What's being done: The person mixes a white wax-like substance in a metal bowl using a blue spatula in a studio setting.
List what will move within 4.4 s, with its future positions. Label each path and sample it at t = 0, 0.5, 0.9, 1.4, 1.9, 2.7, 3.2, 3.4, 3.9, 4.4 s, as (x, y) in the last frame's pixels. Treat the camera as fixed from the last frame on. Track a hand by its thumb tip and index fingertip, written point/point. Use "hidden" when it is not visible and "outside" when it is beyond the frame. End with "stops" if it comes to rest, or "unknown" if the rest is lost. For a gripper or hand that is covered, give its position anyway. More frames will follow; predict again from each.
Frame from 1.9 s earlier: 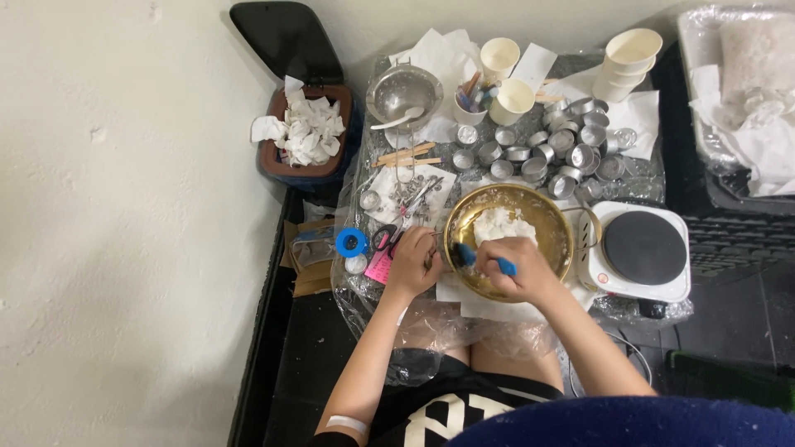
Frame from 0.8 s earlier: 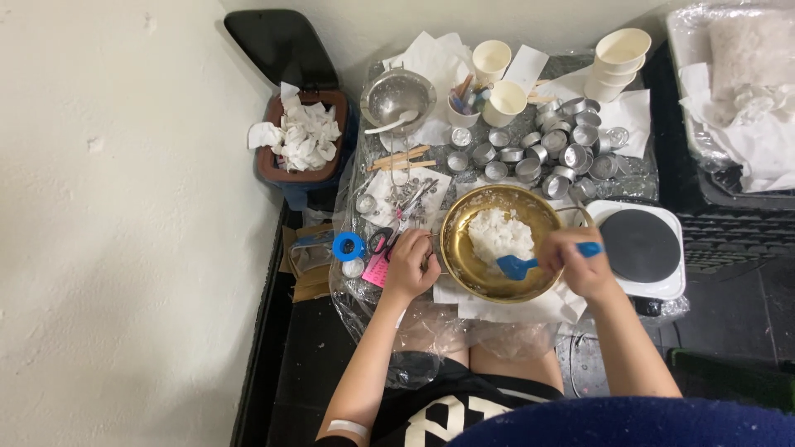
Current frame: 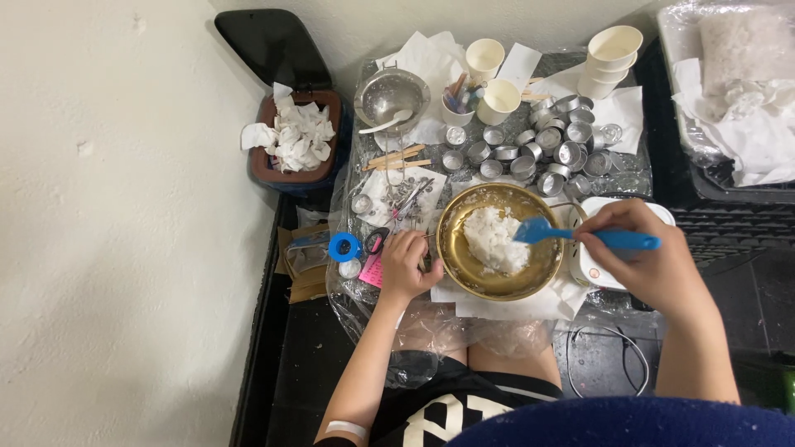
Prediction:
blue spatula: (581, 235) (569, 243) (580, 234) (600, 238) (576, 232) (558, 241) (548, 196) (522, 195) (516, 205) (519, 194)
left hand: (440, 257)/(422, 254) (452, 277)/(424, 271) (459, 282)/(431, 284) (458, 279)/(434, 287) (464, 283)/(436, 291) (467, 283)/(443, 290) (457, 281)/(443, 292) (456, 279)/(443, 291) (456, 279)/(440, 293) (448, 272)/(433, 283)
right hand: (585, 245)/(593, 229) (574, 261)/(572, 246) (584, 252)/(583, 239) (607, 249)/(608, 243) (581, 251)/(580, 238) (556, 253)/(557, 243) (547, 201)/(552, 189) (519, 203)/(525, 191) (513, 216)/(511, 202) (520, 201)/(516, 191)

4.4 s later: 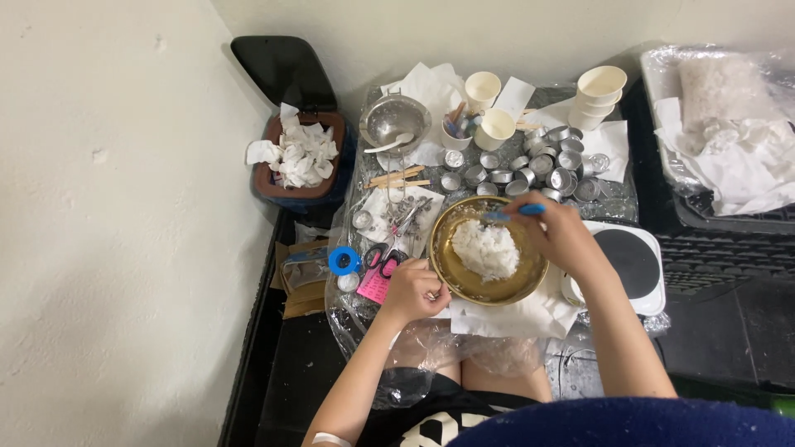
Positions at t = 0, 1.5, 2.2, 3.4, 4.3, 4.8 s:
blue spatula: (514, 212) (490, 194) (498, 229) (530, 257) (561, 264) (567, 258)
right hand: (515, 219)/(512, 209) (485, 191)/(484, 192) (512, 216)/(507, 222) (547, 248)/(538, 257) (584, 253)/(569, 259) (590, 250)/(578, 255)

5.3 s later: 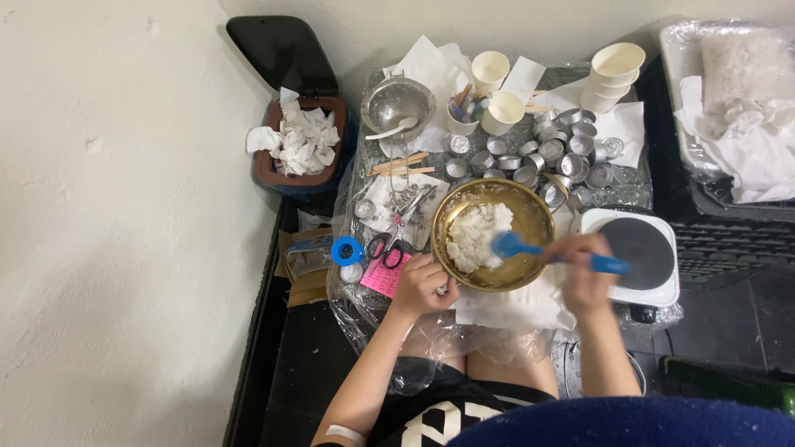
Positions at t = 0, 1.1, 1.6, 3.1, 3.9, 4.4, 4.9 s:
blue spatula: (556, 255) (540, 207) (552, 257) (550, 262) (543, 240) (559, 258) (515, 290)
left hand: (451, 276)/(440, 285) (447, 279)/(438, 287) (448, 278)/(437, 285) (446, 279)/(431, 262) (420, 212)/(420, 202) (421, 217)/(420, 210) (420, 228)/(416, 219)
right hand: (576, 247)/(562, 250) (556, 195)/(558, 195) (565, 264)/(563, 257) (562, 254)/(558, 257) (554, 229)/(547, 234) (569, 244)/(563, 251) (526, 287)/(516, 290)

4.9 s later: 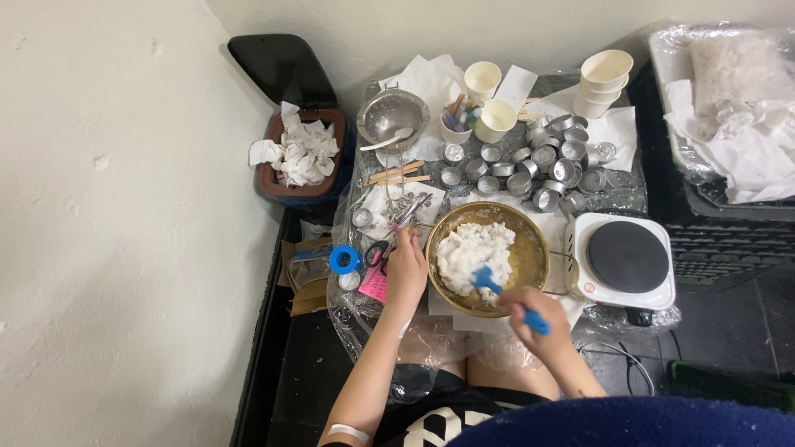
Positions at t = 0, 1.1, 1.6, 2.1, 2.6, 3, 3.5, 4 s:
blue spatula: (509, 299) (570, 283) (518, 295) (508, 288) (544, 287) (531, 277) (517, 243) (559, 267)
small metal tealight cup: (458, 195) (458, 195) (458, 195) (458, 195) (458, 195) (458, 195) (474, 179) (434, 211)
white wax mass: (475, 256) (473, 256) (465, 255) (464, 257) (461, 261) (462, 259) (461, 264) (467, 258)
left hand: (416, 238)/(412, 229) (417, 258)/(411, 241) (413, 254)/(409, 237) (407, 257)/(405, 241) (409, 269)/(406, 257) (412, 247)/(395, 240) (479, 185)/(481, 169) (448, 224)/(434, 193)
right hand: (519, 296)/(511, 299) (585, 277)/(578, 278) (534, 301)/(534, 299) (527, 283)/(526, 287) (555, 280)/(550, 282) (549, 275)/(566, 271) (535, 232)/(544, 230) (574, 270)/(581, 265)

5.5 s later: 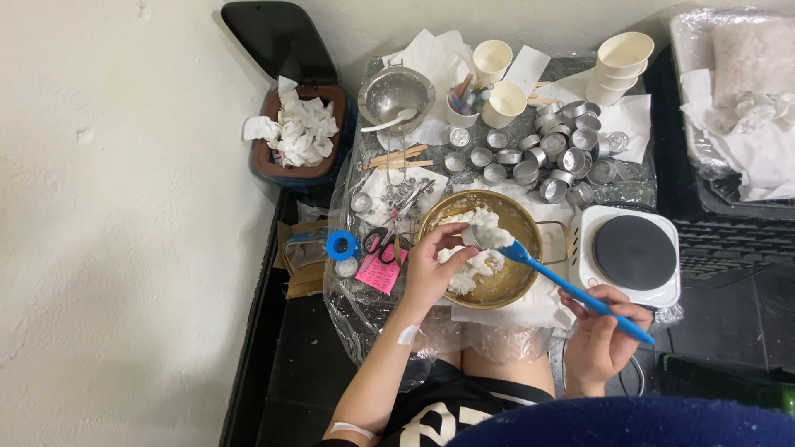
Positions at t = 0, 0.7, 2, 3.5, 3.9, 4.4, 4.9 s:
blue spatula: (569, 288) (552, 305) (571, 278) (539, 316) (570, 302) (557, 311) (563, 288)
small metal tealight cup: (473, 236) (471, 232) (477, 243) (467, 240) (469, 242) (471, 253) (474, 254)
white wax mass: (472, 257) (478, 238) stops
left hand: (475, 253)/(466, 226) (471, 249)/(462, 223) (470, 257)/(472, 228) (464, 257)/(459, 230) (462, 261)/(457, 232) (467, 269)/(466, 243) (470, 269)/(476, 239)
right hand: (609, 317)/(615, 308) (574, 336)/(585, 325) (634, 301)/(614, 293) (581, 371)/(572, 346) (631, 348)/(618, 327) (600, 359)/(598, 331) (636, 303)/(613, 298)

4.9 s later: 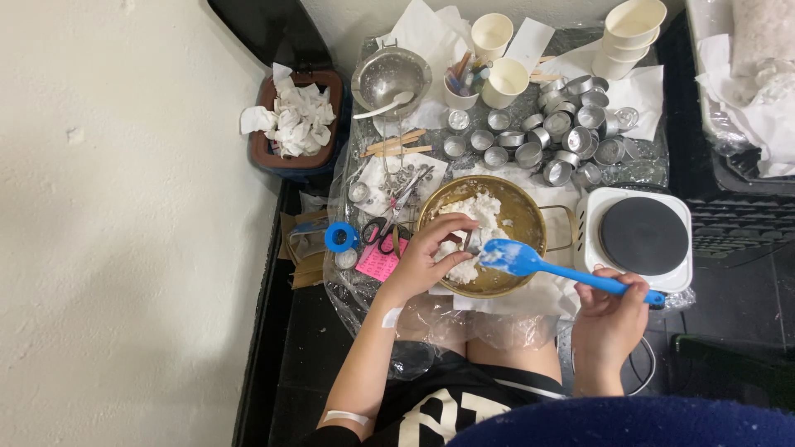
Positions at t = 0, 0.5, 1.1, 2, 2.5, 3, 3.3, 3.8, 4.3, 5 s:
blue spatula: (569, 274) (603, 282) (597, 289) (586, 278) (602, 279) (560, 304) (582, 313) (574, 289) (599, 280) (597, 284)
left hand: (471, 257)/(477, 226) (467, 260)/(476, 229) (472, 260)/(480, 230) (484, 263)/(479, 243) (473, 261)/(467, 230) (466, 251)/(474, 225) (451, 239)/(469, 225) (454, 246)/(471, 237) (453, 250)/(470, 234) (457, 253)/(468, 230)
right hand: (646, 288)/(621, 284) (693, 324)/(661, 309) (681, 326)/(657, 304) (668, 295)/(641, 299) (685, 322)/(654, 313) (624, 356)/(613, 338) (651, 369)/(638, 350) (642, 343)/(622, 327) (678, 327)/(649, 320) (676, 326)/(647, 321)

